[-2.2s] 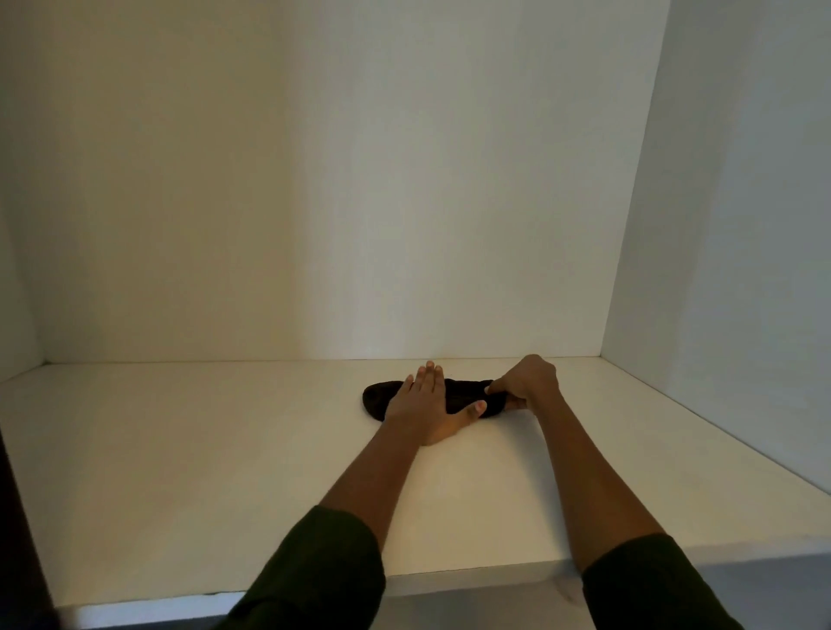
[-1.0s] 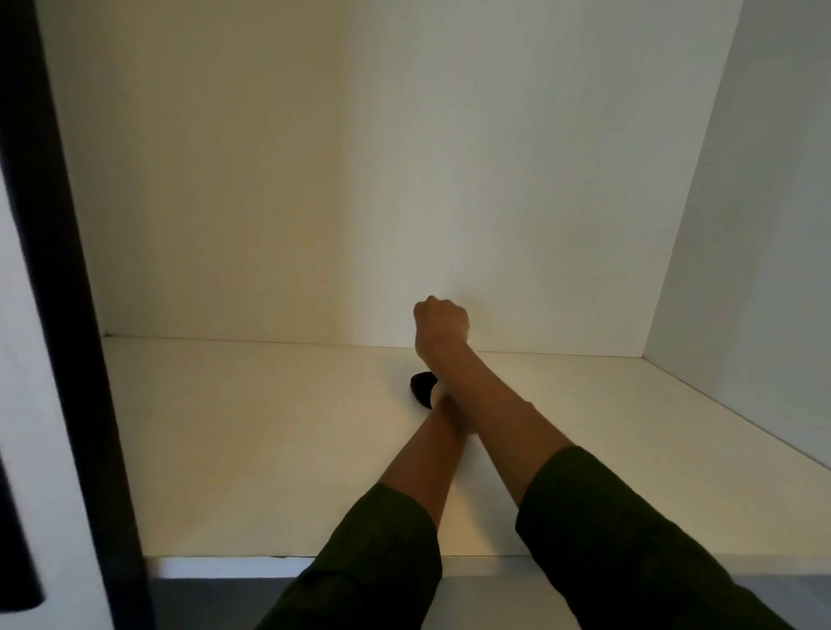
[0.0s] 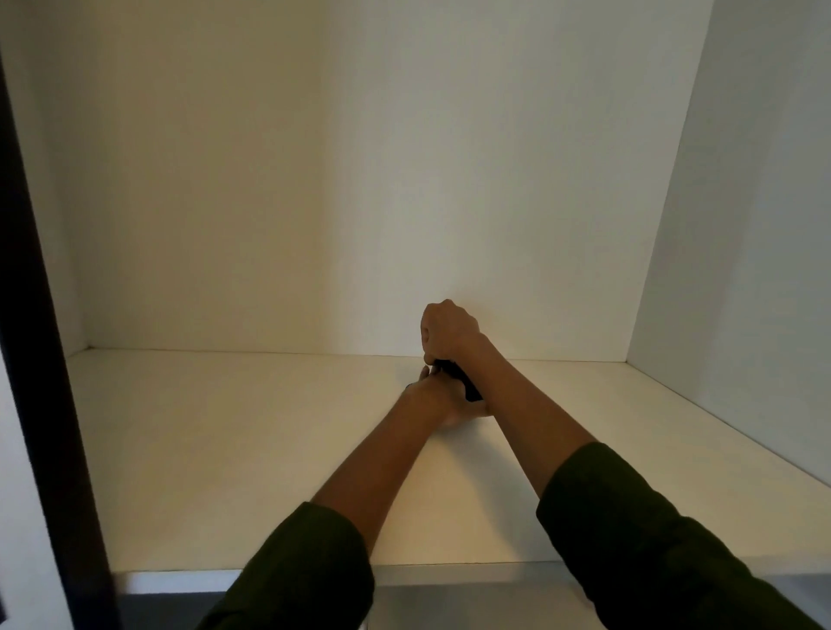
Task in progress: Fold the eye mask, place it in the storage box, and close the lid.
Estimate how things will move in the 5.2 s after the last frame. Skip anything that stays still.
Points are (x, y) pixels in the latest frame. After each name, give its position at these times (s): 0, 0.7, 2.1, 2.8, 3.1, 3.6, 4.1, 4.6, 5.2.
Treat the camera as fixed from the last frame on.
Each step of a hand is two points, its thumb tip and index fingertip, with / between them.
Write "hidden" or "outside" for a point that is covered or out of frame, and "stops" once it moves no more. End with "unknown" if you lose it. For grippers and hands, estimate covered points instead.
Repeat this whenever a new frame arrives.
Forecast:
black eye mask: (457, 381) (445, 391) (454, 417) (447, 397) (456, 400) stops
left hand: (498, 409)/(455, 408) (390, 375)/(403, 379) (465, 383)/(447, 364) (462, 384)/(427, 370) (452, 370)/(425, 356) (483, 356)/(445, 333) (622, 425)/(559, 400) outside (612, 575)/(580, 567)
right hand: (438, 357)/(433, 345) (411, 370)/(412, 360) (436, 407)/(445, 369) (443, 401)/(452, 371) (443, 379)/(449, 361) (476, 368)/(484, 346) (611, 437)/(590, 411) outside/(808, 601) (714, 597)/(699, 597)

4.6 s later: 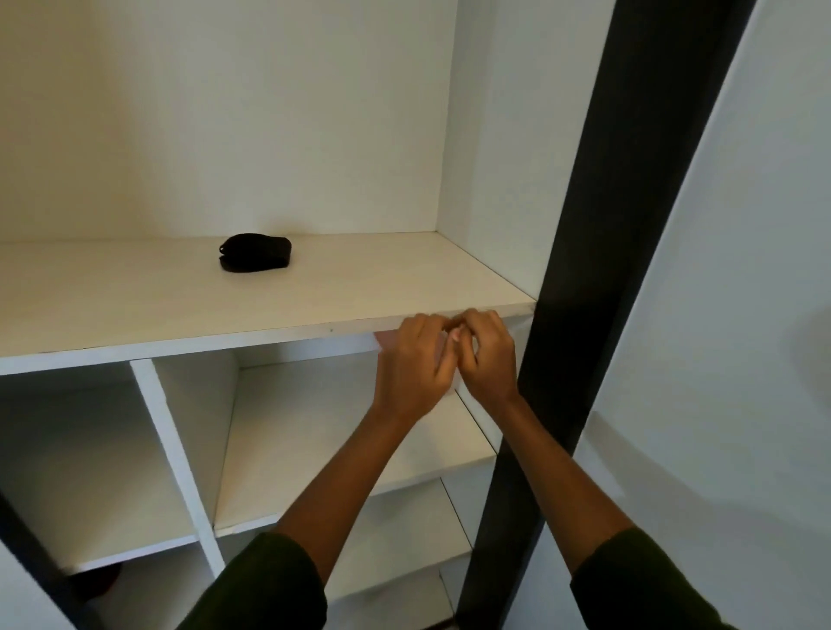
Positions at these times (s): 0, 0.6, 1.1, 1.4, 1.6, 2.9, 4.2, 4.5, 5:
clear plastic storage box: (422, 386) (422, 386) (422, 386) (417, 382) (414, 379) (462, 372) (371, 248) stops
pink box lid: (388, 339) (388, 339) (399, 346) (406, 350) (410, 352) (449, 304) (363, 204) (363, 206) (358, 196)
left hand: (453, 332)/(450, 329) (396, 368)/(381, 372) unknown
right hand: (460, 322)/(450, 329) (456, 368)/(451, 372) unknown

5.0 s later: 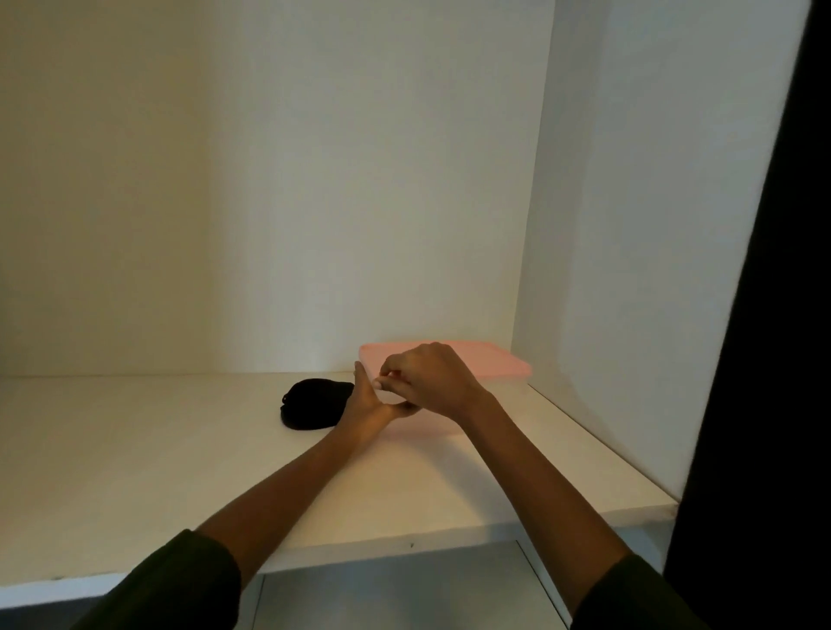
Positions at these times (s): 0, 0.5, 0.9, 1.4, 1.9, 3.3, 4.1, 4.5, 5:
pink box lid: (445, 359) (435, 358) (439, 357) (443, 357) (449, 344) (538, 336) (537, 365) stops
left hand: (418, 402)/(362, 357) (416, 405)/(387, 363) (410, 403)/(383, 362) (404, 405)/(386, 367) (423, 400)/(387, 363) (423, 397)/(370, 346) (424, 395)/(369, 346) (366, 368)/(356, 334) (297, 390)/(277, 394)
right hand: (375, 373)/(384, 372) (377, 384)/(383, 362) (372, 377)/(378, 367) (373, 367)/(386, 373) (385, 348)/(377, 339) (561, 297)/(553, 295) (507, 319)/(510, 313) (375, 323)/(367, 327) (326, 368)/(327, 371)

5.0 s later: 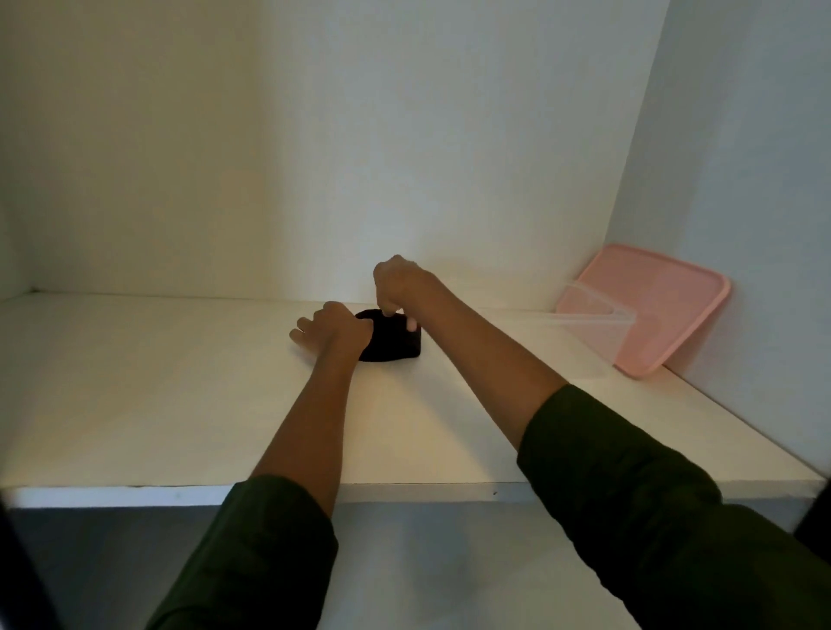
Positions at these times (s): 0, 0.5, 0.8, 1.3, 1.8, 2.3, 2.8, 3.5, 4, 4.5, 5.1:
black eye mask: (384, 335) (380, 341) (376, 315) (487, 253) (519, 337) stops
pink box lid: (643, 308) (643, 308) (643, 308) (643, 308) (643, 308) (643, 308) (643, 308) (643, 308) (645, 306) (666, 226) (547, 256)
left hand: (360, 321)/(339, 324) (362, 329)/(337, 311) (362, 291)/(348, 293) (468, 231)/(453, 235) (486, 328)/(477, 326) (496, 339)/(489, 321) (497, 341)/(479, 331) (557, 299)/(534, 286) (573, 308)/(550, 298) (519, 222)/(514, 223) (446, 233)/(431, 244)
right hand: (392, 299)/(393, 302) (395, 320)/(404, 301) (394, 285)/(401, 257) (494, 250)/(516, 231) (537, 324)/(546, 326) (546, 327)/(546, 323) (542, 318)/(549, 312) (689, 283)/(691, 284) (665, 324)/(689, 336) (695, 235)/(708, 231) (642, 249)/(631, 246)

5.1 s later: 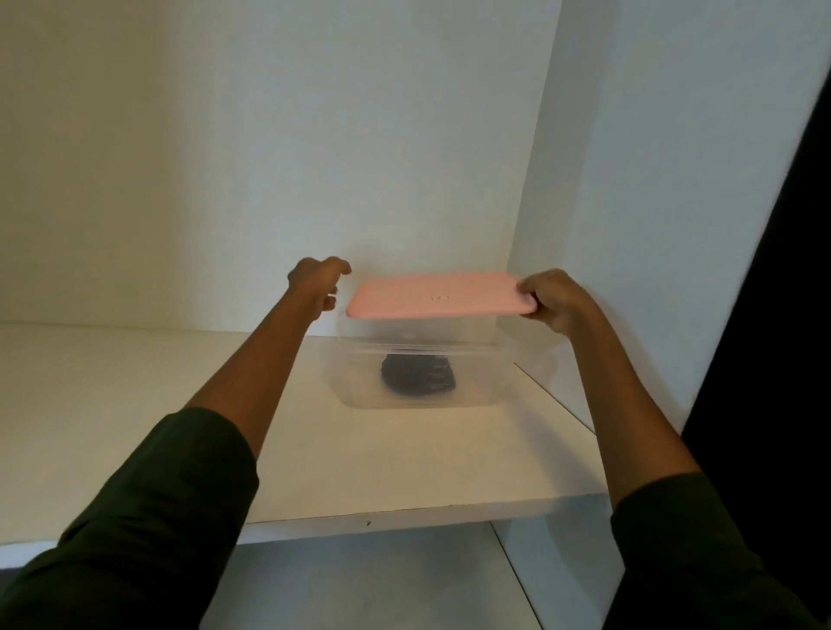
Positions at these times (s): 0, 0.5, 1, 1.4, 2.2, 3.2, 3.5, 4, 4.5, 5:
pink box lid: (440, 295) (431, 322) (429, 331) (425, 330) (426, 332) (433, 332) (431, 327) (431, 334) stops
left hand: (348, 270)/(337, 279) (350, 305)/(334, 305) (340, 309)/(335, 310) (352, 308)/(337, 310) (337, 300)/(334, 301) (357, 296)/(339, 304) (355, 296)/(351, 309) (357, 306)/(360, 313) stops
right hand: (520, 291)/(514, 287) (505, 323)/(496, 328) (511, 332)/(511, 347) (500, 325)/(501, 330) (477, 319)/(492, 320) (484, 315)/(488, 316) (473, 303)/(490, 318) (472, 313)/(495, 326) (495, 307)/(513, 343) (500, 319)/(510, 348)

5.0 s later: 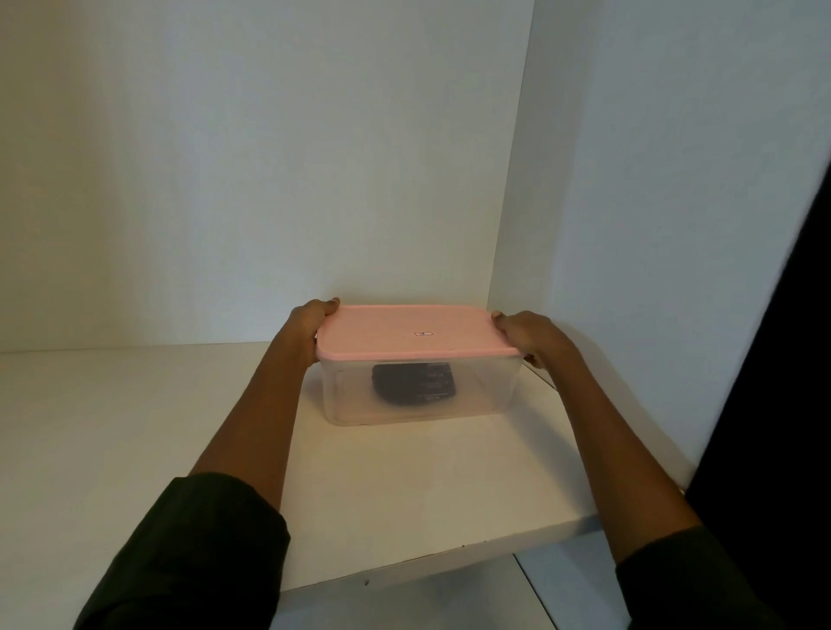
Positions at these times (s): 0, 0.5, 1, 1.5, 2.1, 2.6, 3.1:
black eye mask: (413, 383) (413, 383) (413, 383) (413, 383) (442, 403) (445, 392) (471, 367)
clear plastic storage box: (418, 382) (421, 383) (418, 385) (417, 382) (445, 407) (453, 402) (482, 376)
pink box lid: (418, 331) (423, 331) (418, 331) (417, 331) (439, 346) (450, 334) (483, 319)
left hand: (338, 302)/(338, 314) (339, 304)/(340, 317) (334, 296)/(339, 317) (357, 252)/(368, 293) (416, 346)/(396, 362) (435, 338)/(421, 344) (454, 330)/(458, 338)
right hand: (496, 310)/(509, 342) (338, 373)/(339, 331) (344, 369)/(337, 329) (458, 303)/(461, 303) (459, 323)/(479, 313) (437, 338)/(442, 367) (474, 318)/(481, 346)

